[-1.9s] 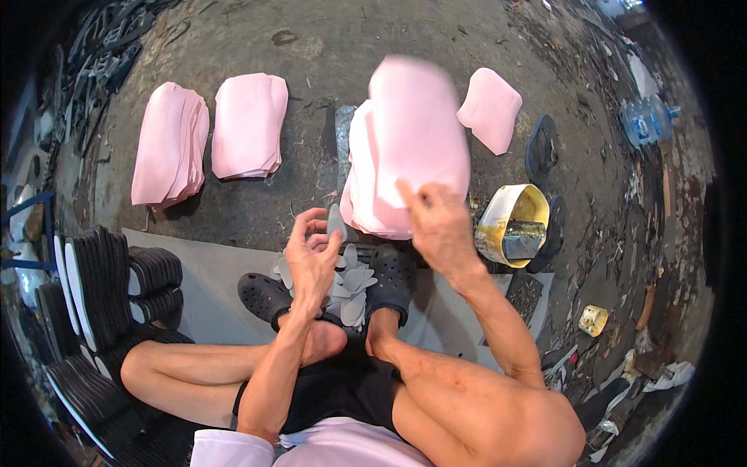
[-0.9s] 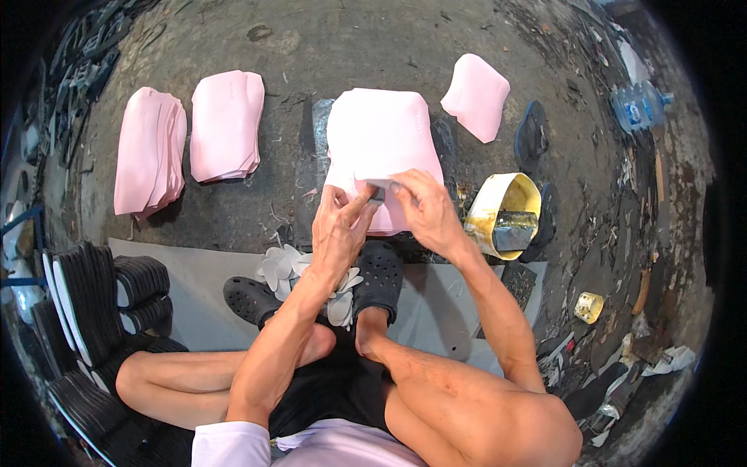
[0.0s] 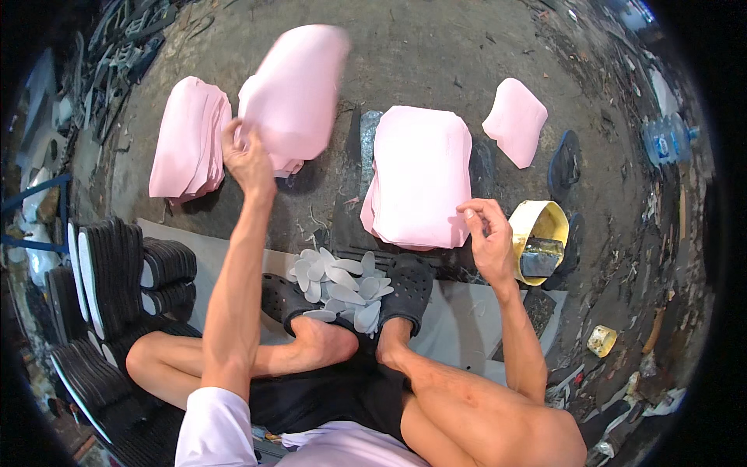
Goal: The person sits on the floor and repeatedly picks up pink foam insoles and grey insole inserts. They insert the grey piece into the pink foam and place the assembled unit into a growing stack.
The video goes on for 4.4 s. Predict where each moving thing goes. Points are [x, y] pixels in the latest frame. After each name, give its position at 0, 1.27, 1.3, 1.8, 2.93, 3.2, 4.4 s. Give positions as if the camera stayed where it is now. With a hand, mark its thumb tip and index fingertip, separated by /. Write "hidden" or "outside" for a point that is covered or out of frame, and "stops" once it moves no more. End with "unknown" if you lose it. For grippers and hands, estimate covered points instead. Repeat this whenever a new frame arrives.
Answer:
pink foam sheet: [296, 93] [268, 127] stops
pink foam sheet: [423, 175] [496, 91] [514, 81] [432, 160] [430, 152] [429, 155] [417, 167]
grey teardrop insert: hidden [362, 245] [365, 235] [406, 223] [408, 199] [405, 204] hidden
left hand: [256, 126]/[248, 121] [371, 243]/[368, 233] [370, 234]/[367, 222] [398, 238]/[409, 215] [400, 214]/[404, 195] [399, 215]/[398, 190] [351, 267]/[352, 255]
right hand: [468, 212]/[462, 209] [552, 101]/[544, 87] [583, 93]/[575, 74] [448, 233]/[436, 209] [429, 200]/[420, 188] [422, 208]/[413, 195] [419, 223]/[408, 200]

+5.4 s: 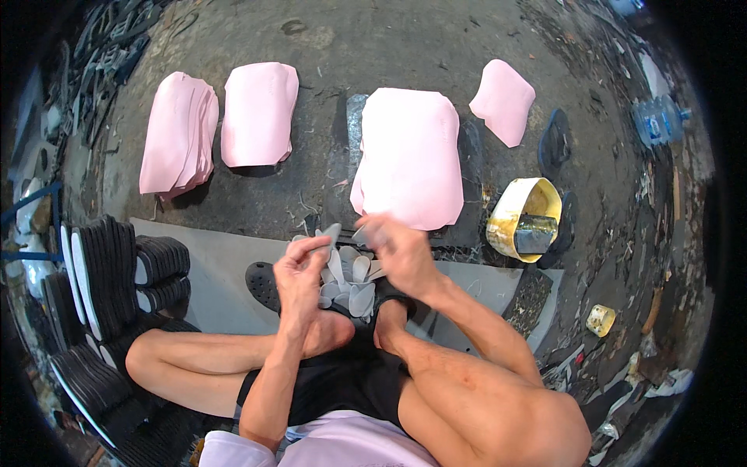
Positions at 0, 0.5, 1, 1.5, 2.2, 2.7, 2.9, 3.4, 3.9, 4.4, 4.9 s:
pink foam sheet: [410, 158] [410, 158] [440, 120] [423, 127] [421, 135] [419, 147] [415, 120] [261, 115] stops
pink foam sheet: hidden hidden hidden hidden hidden hidden [410, 154] [410, 154] [410, 154] [409, 170] [440, 97]
grey teardrop insert: [330, 236] [338, 214] [372, 196] [406, 178] [403, 188] hidden hidden hidden hidden hidden hidden
left hand: [323, 249]/[323, 237] [343, 225]/[334, 211] [398, 215]/[405, 198] [402, 203]/[404, 179] [401, 200]/[390, 175] [409, 181]/[410, 164] [345, 120]/[357, 101] [229, 148]/[219, 145] [335, 245]/[325, 232] [349, 255]/[349, 244] [315, 256]/[313, 247]
right hand: [364, 238]/[361, 213] [414, 219]/[402, 187] [441, 193]/[425, 164] [451, 155]/[436, 149] [427, 191]/[416, 176] [460, 175]/[450, 171] [469, 190]/[462, 186] [441, 204]/[437, 192] [428, 221]/[415, 178] [442, 185]/[439, 176] [458, 186]/[450, 164]

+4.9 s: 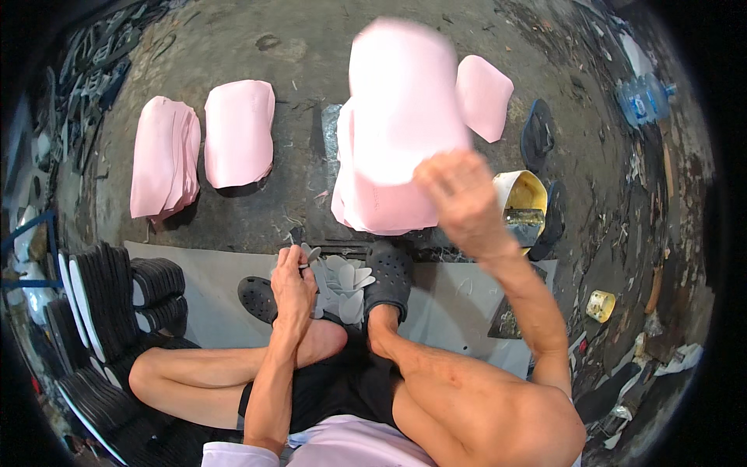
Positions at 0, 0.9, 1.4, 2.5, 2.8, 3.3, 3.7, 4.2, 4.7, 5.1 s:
pink foam sheet: [406, 103] [385, 156] [385, 156] [393, 138] [396, 145] [395, 148] [389, 162] [484, 141] [387, 155] [460, 103]
grey teardrop insert: [306, 259] [321, 279] [299, 242] [378, 188] [381, 199] [378, 206] hidden hidden hidden [420, 93]
grey teardrop insert: hidden hidden hidden hidden hidden hidden hidden [308, 257] [303, 249] [310, 212]
left hand: [304, 268]/[301, 260] [326, 282]/[322, 274] [290, 248]/[286, 236] [377, 213]/[377, 194] [377, 212]/[375, 195] [372, 215]/[366, 191] [373, 240]/[372, 212] [314, 265]/[298, 252] [300, 259]/[297, 251] [310, 217]/[304, 202]
right hand: [433, 189]/[422, 168] [347, 254]/[346, 245] [387, 201]/[372, 175] [413, 169]/[404, 166] [406, 192]/[395, 183] [401, 204]/[388, 191] [401, 129]/[406, 121] [538, 104]/[532, 104] [388, 217]/[376, 200] [506, 119]/[492, 111]

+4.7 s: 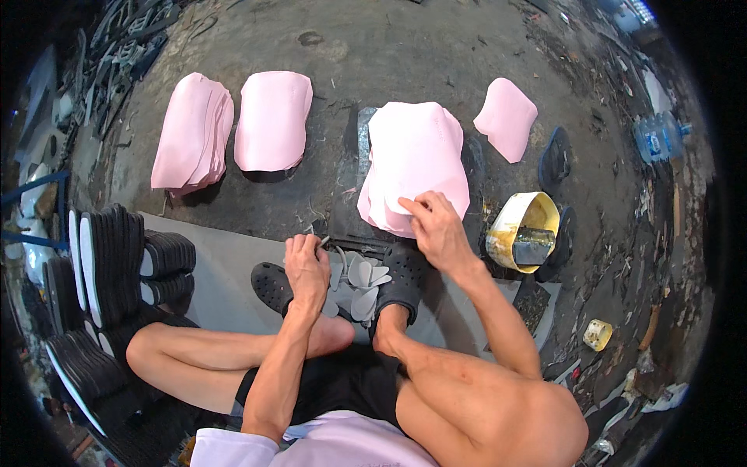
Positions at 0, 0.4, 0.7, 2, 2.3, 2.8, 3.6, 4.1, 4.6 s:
pink foam sheet: [420, 161] [499, 120] [451, 143] [434, 152] [434, 147] [432, 149] [432, 167] [410, 64] [278, 117]
grey teardrop insert: [323, 242] [340, 205] [399, 198] [409, 200] [409, 192] [408, 197] hidden hidden hidden
left hand: [319, 251]/[318, 243] [339, 209]/[335, 194] [404, 199]/[399, 183] [401, 210]/[407, 190] [401, 213]/[408, 191] [402, 211]/[407, 192] [417, 207]/[393, 175] [338, 107]/[338, 77] [254, 148]/[223, 143]
right hand: [414, 220]/[405, 203] [537, 141]/[525, 132] [435, 199]/[435, 169] [422, 203]/[418, 191] [430, 194]/[427, 181] [425, 199]/[421, 186] [462, 182]/[480, 163] [471, 174]/[477, 162] [429, 237]/[424, 192]

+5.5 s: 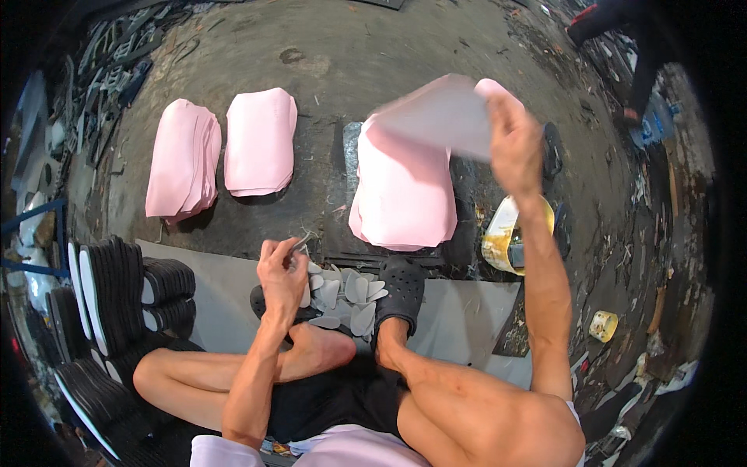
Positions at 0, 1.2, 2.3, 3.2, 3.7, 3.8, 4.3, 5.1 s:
pink foam sheet: [438, 117] [411, 152] [412, 164] [412, 165] [423, 173] [408, 161] [452, 147] [406, 180]
grey teardrop insert: [299, 245] [394, 201] [397, 216] hidden hidden hidden hidden hidden
left hand: [299, 255]/[297, 239] [391, 226]/[392, 206] [392, 225]/[391, 208] [389, 229]/[382, 202] [333, 257]/[327, 236] [308, 269]/[299, 255] [302, 286]/[285, 277] [299, 293]/[294, 289]
right hand: [489, 103]/[483, 103] [430, 177]/[428, 178] [411, 213]/[405, 205] [405, 226]/[400, 209] [428, 112]/[431, 116] [440, 108]/[439, 118] [437, 224]/[425, 204] [312, 295]/[297, 275]

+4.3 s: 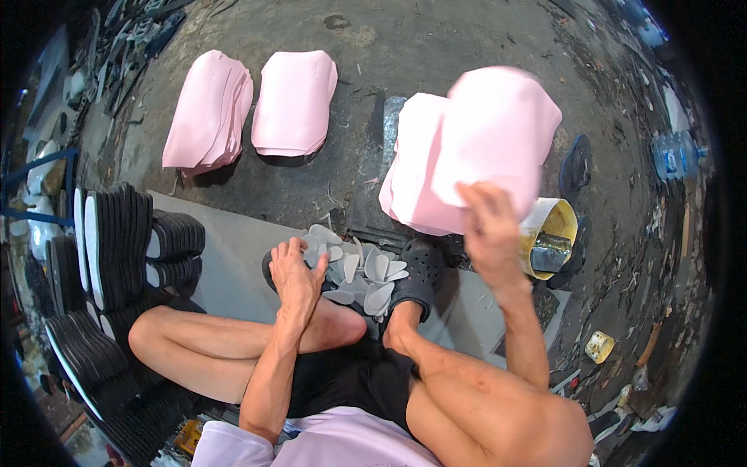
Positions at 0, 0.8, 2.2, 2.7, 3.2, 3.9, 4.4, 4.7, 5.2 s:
pink foam sheet: [495, 138] [441, 163] [449, 155] [445, 138] [446, 144] [444, 157] [283, 93] [292, 100] [289, 99]
grey teardrop insert: hidden [315, 259] hidden [420, 185] [421, 186] hidden hidden hidden hidden
left hand: [317, 257]/[300, 245] [314, 263]/[311, 259] [408, 216]/[417, 200] [415, 210]/[421, 191] [414, 207]/[420, 188] [418, 190]/[403, 172] [258, 115]/[249, 110] [260, 127]/[239, 120] [328, 237]/[327, 215]
right hand: [470, 212]/[462, 190] [329, 268]/[316, 244] [443, 218]/[437, 193] [454, 184]/[450, 175] [448, 192]/[440, 175] [442, 206]/[438, 191] [468, 210]/[462, 204] [440, 228]/[440, 189] [446, 238]/[433, 187]

